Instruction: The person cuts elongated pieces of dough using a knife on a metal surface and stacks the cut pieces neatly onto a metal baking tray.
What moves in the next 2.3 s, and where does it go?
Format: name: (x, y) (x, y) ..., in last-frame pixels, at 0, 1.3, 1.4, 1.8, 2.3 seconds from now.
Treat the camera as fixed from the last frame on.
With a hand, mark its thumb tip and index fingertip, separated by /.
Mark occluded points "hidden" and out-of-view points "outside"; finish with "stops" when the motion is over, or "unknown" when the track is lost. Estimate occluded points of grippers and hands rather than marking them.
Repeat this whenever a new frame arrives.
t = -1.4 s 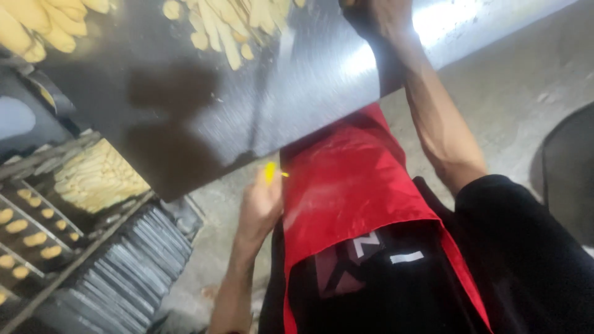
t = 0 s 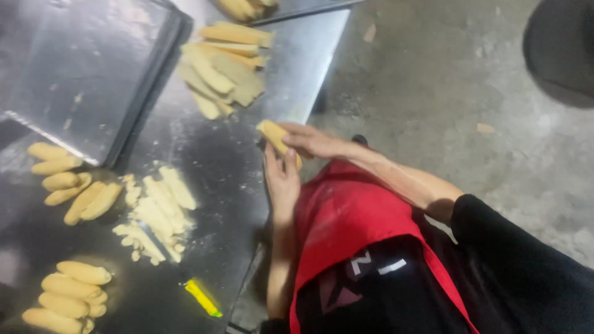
long bread slice: (278, 141) (346, 53) (344, 55) (306, 83) hidden
left hand: (291, 153)/(273, 136) (339, 82)/(349, 58) (336, 86)/(342, 63) (310, 107)/(295, 88) (208, 111)/(187, 103)

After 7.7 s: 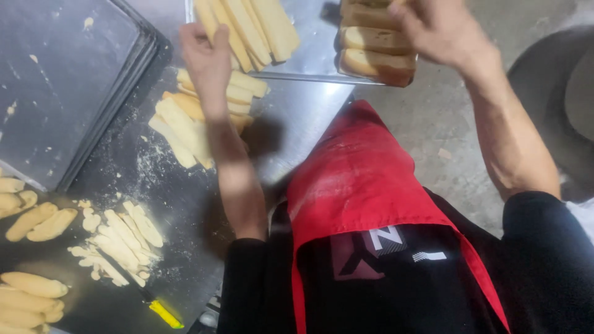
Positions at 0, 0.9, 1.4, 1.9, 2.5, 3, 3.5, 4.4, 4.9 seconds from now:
long bread slice: (206, 19) (339, 37) hidden hidden hidden hidden hidden hidden hidden
long bread slice: hidden hidden hidden (221, 37) (316, 2) hidden hidden hidden hidden
long bread slice: hidden hidden hidden hidden hidden hidden (240, 42) (241, 32) (344, 15)
left hand: (220, 27)/(207, 28) (342, 56)/(346, 26) (251, 26)/(230, 15) (217, 35)/(227, 31) outside (354, 6)/(346, 13) (234, 26)/(219, 26) (220, 16)/(242, 6) (346, 20)/outside
right hand: (402, 13)/(404, 8) (370, 32)/(366, 14) (274, 31)/(284, 13) unknown

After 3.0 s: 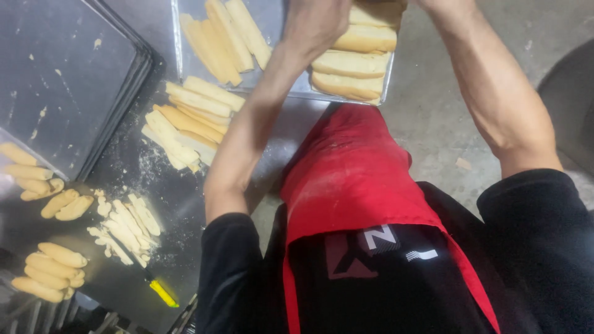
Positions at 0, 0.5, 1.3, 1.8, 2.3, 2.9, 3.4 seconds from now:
long bread slice: hidden (236, 31) (224, 19) (317, 5) (372, 11) hidden hidden
long bread slice: hidden hidden hidden hidden hidden (260, 31) (362, 8)
left hand: outside/(336, 5) (229, 15)/(216, 14) (202, 3)/outside (319, 10)/outside (350, 23)/outside (242, 23)/(216, 10) (232, 8)/(223, 0)

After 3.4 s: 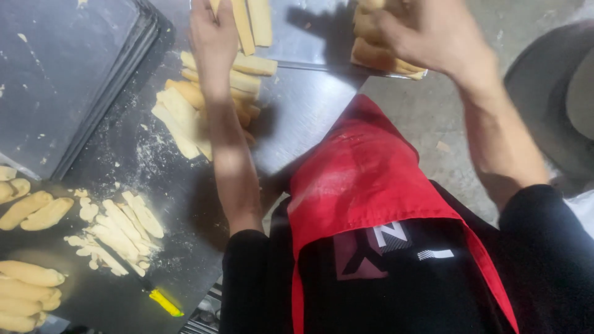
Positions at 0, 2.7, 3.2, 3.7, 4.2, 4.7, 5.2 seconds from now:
long bread slice: hidden (280, 11) outside hidden hidden hidden hidden
long bread slice: hidden hidden hidden hidden (161, 113) (144, 117) (136, 110)
long bread slice: hidden hidden hidden hidden (203, 82) (216, 65) (346, 21)
left hand: (222, 6)/outside (298, 9)/outside outside (216, 46)/(198, 23) (180, 121)/(160, 119) (153, 120)/(145, 127) (132, 108)/(121, 90)

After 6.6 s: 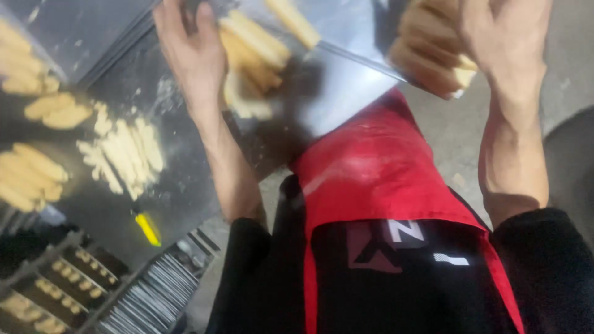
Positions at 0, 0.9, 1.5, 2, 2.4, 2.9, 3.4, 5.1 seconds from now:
long bread slice: (293, 20) (359, 15) outside hidden hidden hidden hidden hidden
long bread slice: hidden (189, 69) (284, 1) (480, 22) outside (503, 58) stops
long bread slice: hidden hidden hidden hidden hidden (234, 104) (226, 76) outside
long bread slice: hidden hidden hidden hidden hidden (276, 88) (273, 73) outside
left hand: (217, 15)/outside (173, 73)/(193, 61) (284, 18)/outside (460, 31)/outside outside (248, 120)/(231, 109) (234, 94)/(222, 89) (330, 18)/outside
right hand: (445, 4)/(447, 1) (362, 28)/(362, 0) (518, 4)/outside unknown

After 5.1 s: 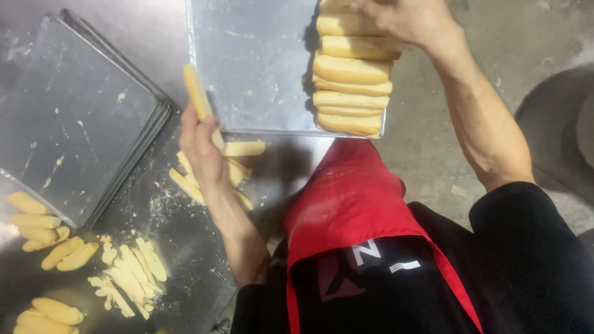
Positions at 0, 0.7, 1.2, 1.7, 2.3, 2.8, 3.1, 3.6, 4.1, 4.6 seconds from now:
long bread slice: (201, 104) (280, 55) (300, 57) hidden hidden hidden hidden hidden hidden hidden
long bread slice: (353, 25) (334, 21) hidden hidden hidden hidden hidden hidden hidden hidden
long bread slice: hidden hidden hidden hidden (191, 199) (156, 215) (164, 217) (131, 218) (159, 224) (147, 192)
long bread slice: hidden hidden hidden hidden (222, 180) (225, 178) (211, 179) (228, 177) (242, 173) (315, 72)
left hand: (212, 120)/(197, 96) (280, 76)/(274, 47) (298, 76)/(301, 51) (175, 189)/(141, 194) (206, 201)/(186, 198) (167, 216)/(159, 211) (174, 216)/(165, 218) (144, 215)/(143, 214) (144, 212)/(143, 201) (158, 199)/(148, 187)
right hand: (361, 8)/outside (349, 4)/(348, 6) (304, 18)/outside (304, 90)/(315, 55) (228, 204)/(225, 170) (243, 202)/(231, 169) (232, 205)/(218, 175) (251, 177)/(232, 171) (256, 182)/(241, 180) (323, 97)/(322, 74)

